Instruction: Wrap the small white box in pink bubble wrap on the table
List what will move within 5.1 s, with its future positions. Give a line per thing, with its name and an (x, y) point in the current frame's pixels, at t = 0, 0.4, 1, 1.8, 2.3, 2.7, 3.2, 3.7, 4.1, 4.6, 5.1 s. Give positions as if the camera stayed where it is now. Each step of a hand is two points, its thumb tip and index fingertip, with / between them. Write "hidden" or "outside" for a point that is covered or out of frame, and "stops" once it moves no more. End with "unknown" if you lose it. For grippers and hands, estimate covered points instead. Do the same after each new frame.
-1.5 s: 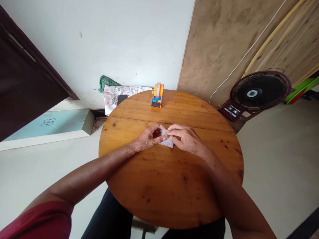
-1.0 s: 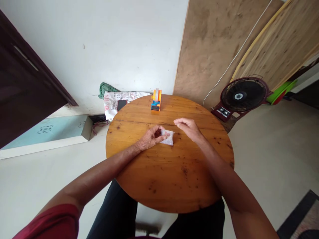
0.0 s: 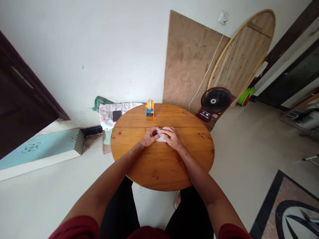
left hand: (164, 136)/(161, 133) (165, 136)/(162, 133) (158, 129)/(157, 128) (157, 128)/(158, 127) unknown
right hand: (165, 134)/(162, 132) (164, 134)/(161, 132) (167, 133)/(163, 131) (172, 127)/(170, 123) (166, 130)/(163, 125) (175, 127)/(172, 124) (165, 131)/(164, 125) (184, 130)/(180, 127) (186, 139)/(183, 135) stops

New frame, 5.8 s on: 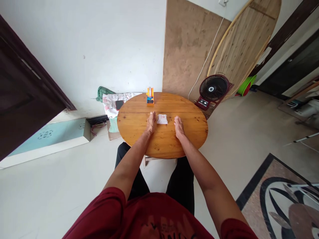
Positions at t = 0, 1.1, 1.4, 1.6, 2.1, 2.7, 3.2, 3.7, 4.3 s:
left hand: (150, 113)/(155, 111) (141, 115)/(150, 113) (147, 114)/(155, 112) (151, 114)/(157, 112) (158, 116)/(157, 114) (163, 118)/(160, 115) (164, 119)/(161, 117) stops

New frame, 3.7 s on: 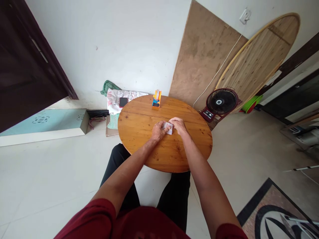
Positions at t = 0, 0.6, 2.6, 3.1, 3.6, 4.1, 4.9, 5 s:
left hand: (170, 127)/(167, 124) (170, 127)/(167, 124) (162, 119)/(166, 119) (168, 125)/(164, 118) (169, 127)/(166, 120) (169, 129)/(167, 122) stops
right hand: (170, 121)/(169, 122) (172, 126)/(167, 125) (175, 124)/(172, 120) (174, 125)/(175, 122) (168, 118)/(168, 119) (170, 121)/(169, 122) (180, 125)/(174, 125) (182, 126)/(178, 125)

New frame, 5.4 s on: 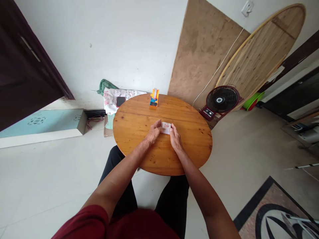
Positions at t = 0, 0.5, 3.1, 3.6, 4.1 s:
left hand: (163, 130)/(162, 119) (157, 126)/(156, 118) (160, 120)/(165, 124) (162, 123)/(165, 126) (165, 115)/(166, 120)
right hand: (170, 128)/(171, 123) (176, 129)/(178, 124) (168, 121)/(169, 122) (180, 126)/(179, 129) (174, 120)/(174, 120)

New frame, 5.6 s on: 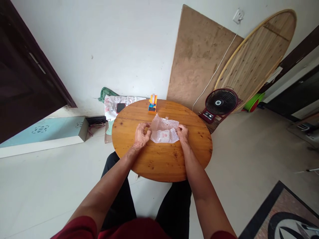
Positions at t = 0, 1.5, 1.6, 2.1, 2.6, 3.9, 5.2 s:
pink bubble wrap sheet: (164, 130) (161, 135) (162, 136) (161, 135) (163, 137) (158, 137) hidden
small white box: (163, 136) (163, 136) (163, 136) (163, 136) (163, 136) (163, 137) (189, 132)
right hand: (177, 127)/(176, 128) (178, 129)/(176, 129) (178, 129)/(176, 129) (178, 129)/(176, 129) (178, 129)/(176, 129) (165, 139)/(164, 133) (158, 137)/(155, 133)

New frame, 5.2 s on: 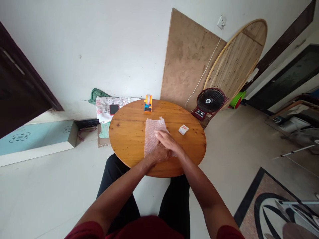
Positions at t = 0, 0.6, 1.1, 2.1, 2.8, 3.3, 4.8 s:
small white box: (183, 129) (183, 129) (183, 129) (183, 129) (183, 129) (182, 128) (165, 132)
right hand: (156, 136)/(153, 133) (168, 132)/(168, 127) (169, 131)/(170, 126) (173, 132)/(170, 128) (173, 133)/(170, 131) (180, 130)/(184, 123) (165, 134)/(164, 127)

